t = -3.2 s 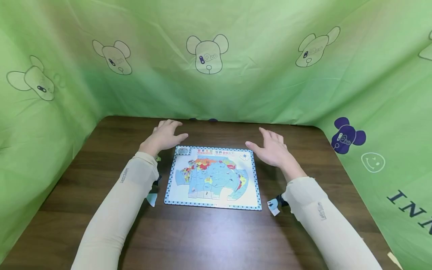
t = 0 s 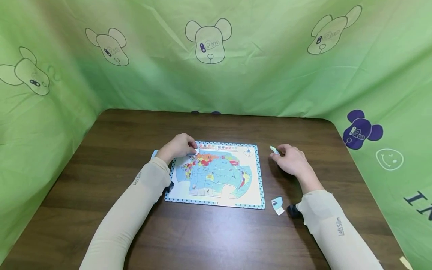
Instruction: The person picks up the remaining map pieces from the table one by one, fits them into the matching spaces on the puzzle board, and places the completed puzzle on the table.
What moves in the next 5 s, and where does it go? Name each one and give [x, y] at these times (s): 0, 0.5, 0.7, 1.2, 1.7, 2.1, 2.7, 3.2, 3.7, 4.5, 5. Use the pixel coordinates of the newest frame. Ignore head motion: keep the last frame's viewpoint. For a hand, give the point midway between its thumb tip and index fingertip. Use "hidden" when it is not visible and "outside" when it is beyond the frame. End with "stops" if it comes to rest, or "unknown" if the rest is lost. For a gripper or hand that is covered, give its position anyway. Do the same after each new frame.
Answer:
long curved blue-green map piece: [275, 151] [275, 150] [275, 150] [272, 152] [270, 156] [252, 155] [240, 157] [241, 158] stops
left hand: [208, 151] [209, 152] [208, 153] [206, 148] [192, 140] [190, 141] [185, 143] [184, 144] [183, 144] [174, 145] [170, 150]
right hand: [287, 150] [286, 148] [287, 150] [286, 153] [281, 153] [262, 151] [251, 154] [251, 154] [253, 153] [258, 156] [269, 166]

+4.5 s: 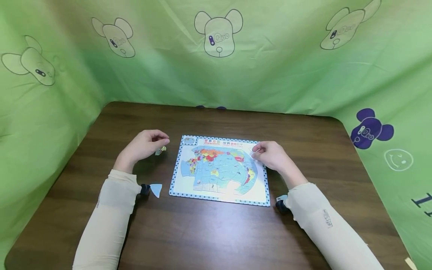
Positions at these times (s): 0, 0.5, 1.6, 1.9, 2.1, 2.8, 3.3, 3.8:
blue map piece with colorful edge: [160, 150] [160, 149] [161, 148] [177, 150] [187, 152] [187, 154] stops
left hand: [180, 141] [175, 145] [176, 147] [192, 147] [199, 149] [202, 149] stops
right hand: [264, 153] [275, 164] [284, 180] [283, 181] [283, 181] stops

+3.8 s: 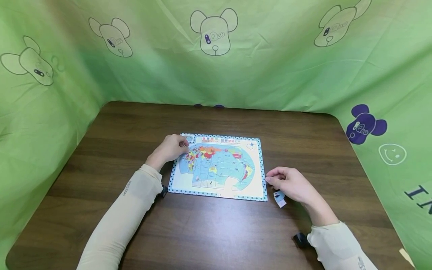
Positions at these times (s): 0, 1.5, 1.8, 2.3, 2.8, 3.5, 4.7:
triangular light blue map piece: hidden [156, 187] [157, 185] [155, 187] [176, 179] [189, 178] [188, 179]
left hand: [201, 149] [177, 177] [171, 185] [168, 185] [187, 174] [201, 174] [200, 179]
right hand: [278, 179] [283, 183] [284, 184] [283, 184] [283, 184] [283, 184] [288, 191]

